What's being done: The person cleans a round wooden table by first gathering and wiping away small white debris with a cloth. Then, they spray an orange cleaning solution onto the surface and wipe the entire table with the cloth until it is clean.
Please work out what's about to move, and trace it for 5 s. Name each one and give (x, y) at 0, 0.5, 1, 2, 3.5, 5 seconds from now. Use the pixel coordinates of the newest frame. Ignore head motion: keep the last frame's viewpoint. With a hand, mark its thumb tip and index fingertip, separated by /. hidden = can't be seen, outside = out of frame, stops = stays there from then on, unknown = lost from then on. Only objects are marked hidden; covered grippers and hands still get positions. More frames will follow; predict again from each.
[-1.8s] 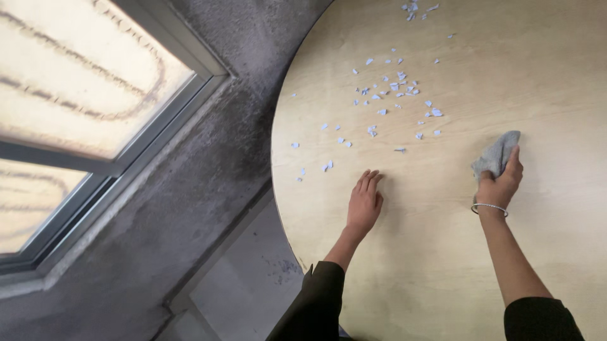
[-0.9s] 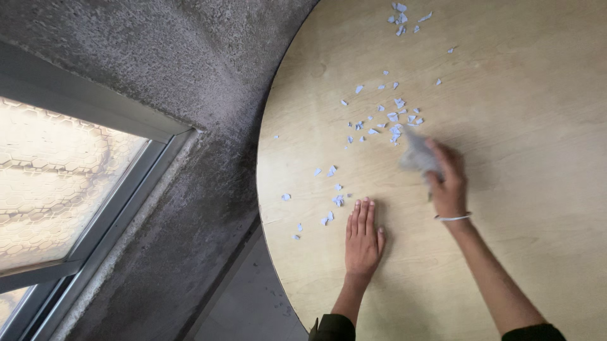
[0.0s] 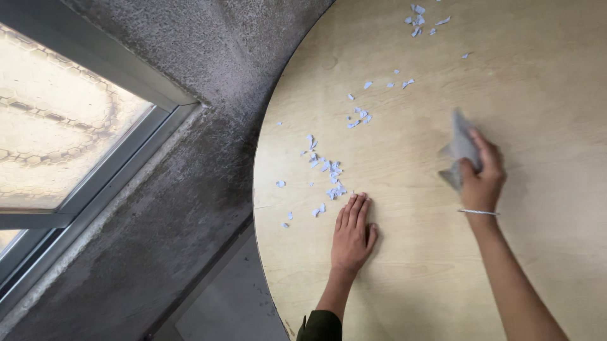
grey cleaning cloth: (461, 150) (453, 154) (559, 123) outside (319, 131) (262, 197)
small white paper scraps: (338, 156) (338, 156) (338, 156) (338, 156) (307, 156) (238, 244)
left hand: (373, 224)/(366, 197) (375, 195)/(381, 181) (410, 87)/(413, 63) (393, 38)/(396, 19) (274, 142)/(278, 127) (242, 277)/(232, 256)
right hand: (464, 160)/(473, 132) (456, 155)/(466, 128) (538, 143)/(572, 118) (533, 3)/outside (331, 144)/(319, 126) (274, 216)/(261, 201)

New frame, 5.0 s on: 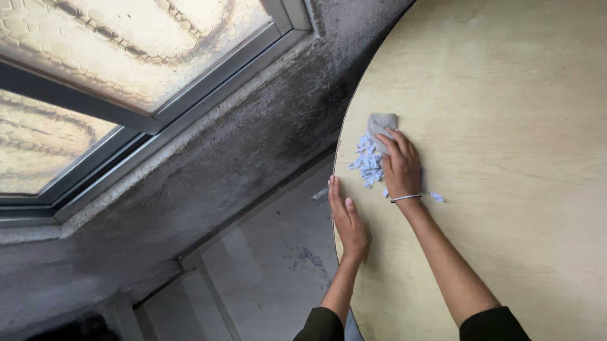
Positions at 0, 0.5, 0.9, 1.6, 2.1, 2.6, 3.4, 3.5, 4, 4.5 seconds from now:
grey cleaning cloth: (383, 132) (308, 179) (432, 175) (302, 230) (374, 242) (319, 265) outside outside outside outside
small white paper scraps: (368, 163) (321, 218) hidden hidden hidden hidden hidden hidden hidden hidden
left hand: (348, 198)/(337, 178) (303, 223)/(308, 207) (325, 236)/(325, 218) (299, 264)/(302, 245) (316, 288)/(318, 270) (302, 296)/(307, 277) outside outside outside outside
right hand: (387, 154)/(381, 135) (320, 188)/(309, 174) (441, 169)/(439, 149) (307, 230)/(303, 213) (376, 244)/(377, 225) (339, 258)/(329, 242) outside outside outside outside

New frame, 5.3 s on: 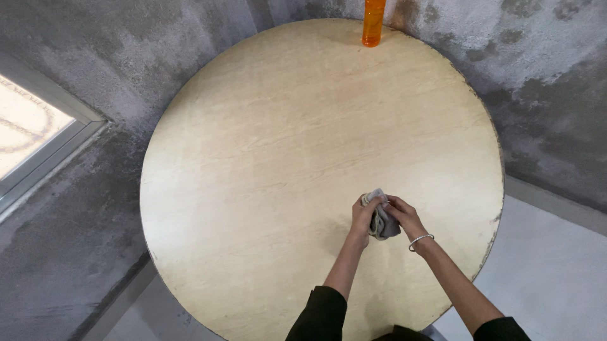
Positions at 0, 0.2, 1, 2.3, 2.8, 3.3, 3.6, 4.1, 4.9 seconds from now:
grey cleaning cloth: (380, 215) (391, 209) (458, 162) (446, 81) (440, 91) (449, 117) (444, 134) (435, 152) (418, 155)
orange spray bottle: (374, 21) (374, 21) (374, 21) (374, 21) (402, 42) (402, 106) (405, 112) (393, 131) (380, 131)
left hand: (381, 197)/(379, 197) (384, 190)/(383, 188) (445, 147)/(447, 146) (436, 58)/(427, 61) (431, 72)/(415, 75) (443, 85)/(413, 103) (444, 102)/(411, 114) (438, 118)/(404, 127) (424, 121)/(391, 131)
right hand: (385, 203)/(380, 197) (395, 196)/(389, 192) (464, 140)/(452, 136) (413, 22)/outside (407, 30)/(410, 16) (402, 84)/(401, 78) (406, 79)/(383, 76) (381, 107)/(366, 102) (368, 101)/(360, 98)

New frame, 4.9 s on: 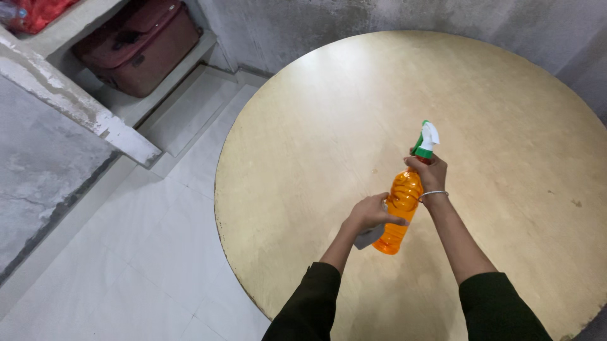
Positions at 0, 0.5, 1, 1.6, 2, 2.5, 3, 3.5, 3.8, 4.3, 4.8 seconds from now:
grey cleaning cloth: (368, 236) (408, 242) (399, 268) (341, 278) (320, 271) (323, 250) (393, 272) (434, 300) (429, 304) (392, 319) (313, 296)
orange spray bottle: (403, 200) (455, 213) (442, 237) (354, 233) (331, 226) (345, 207) (442, 247) (492, 288) (485, 294) (442, 301) (356, 277)
left hand: (405, 226)/(392, 202) (449, 241)/(439, 215) (440, 264)/(427, 239) (368, 253)/(353, 231) (345, 248)/(331, 226) (352, 236)/(341, 210) (432, 275)/(424, 241) (475, 317)/(466, 281) (469, 321)/(459, 287) (429, 330)/(418, 295) (343, 304)/(343, 272)
right hand: (407, 159)/(411, 151) (469, 175)/(475, 170) (451, 198)/(453, 192) (334, 200)/(332, 193) (317, 194)/(317, 185) (339, 171)/(340, 160) (460, 207)/(463, 204) (516, 258)/(520, 255) (507, 265)/(511, 265) (461, 268)/(464, 266) (377, 247)/(382, 242)

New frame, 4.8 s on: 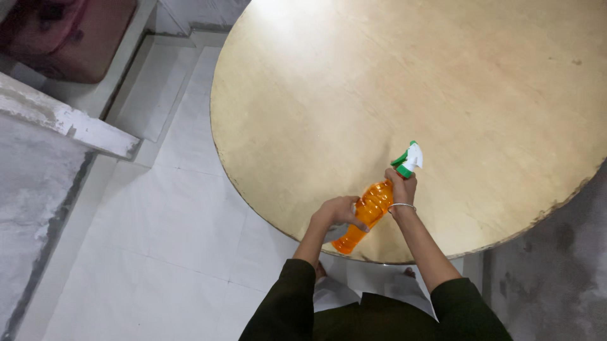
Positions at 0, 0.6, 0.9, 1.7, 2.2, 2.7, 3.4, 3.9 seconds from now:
grey cleaning cloth: (335, 232) (335, 227) (318, 236) (246, 254) (278, 211) (356, 192) (430, 134) (508, 139)
orange spray bottle: (373, 205) (380, 224) (358, 224) (262, 216) (301, 178) (388, 152) (464, 81) (566, 79)
left hand: (365, 232)/(359, 204) (355, 242)/(364, 216) (339, 244)/(346, 218) (268, 240)/(262, 212) (305, 205)/(296, 174) (388, 181)/(375, 151) (470, 110)/(441, 87) (557, 122)/(524, 91)
right hand: (388, 171)/(393, 166) (413, 208)/(415, 208) (386, 203)/(388, 204) (260, 182)/(271, 173) (303, 145)/(306, 134) (386, 113)/(394, 93) (460, 33)/(459, 20) (553, 83)/(574, 57)

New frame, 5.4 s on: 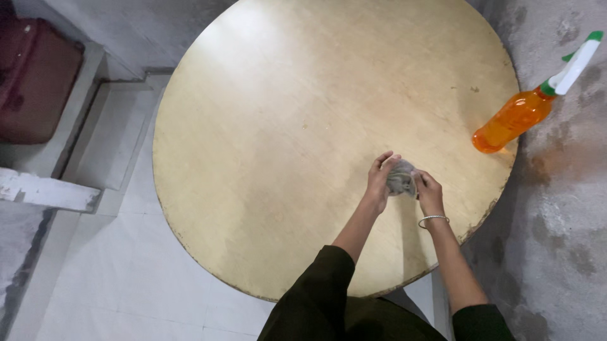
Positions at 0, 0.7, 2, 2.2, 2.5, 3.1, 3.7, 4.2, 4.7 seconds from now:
grey cleaning cloth: (401, 178) (358, 145) (284, 191) (337, 138) (291, 143) (332, 106) (329, 90) (339, 98) (310, 127)
left hand: (394, 159)/(393, 154) (298, 185)/(297, 179) (262, 205)/(255, 199) (284, 189)/(275, 183) (289, 185)/(281, 179) (309, 165)/(299, 153) (300, 164)/(288, 154) (302, 162)/(290, 151) (306, 161)/(293, 149)
right hand: (415, 173)/(414, 171) (360, 153)/(360, 150) (282, 208)/(270, 193) (330, 147)/(327, 130) (283, 155)/(277, 138) (319, 116)/(318, 98) (316, 97)/(316, 82) (329, 109)/(326, 93) (309, 139)/(299, 125)

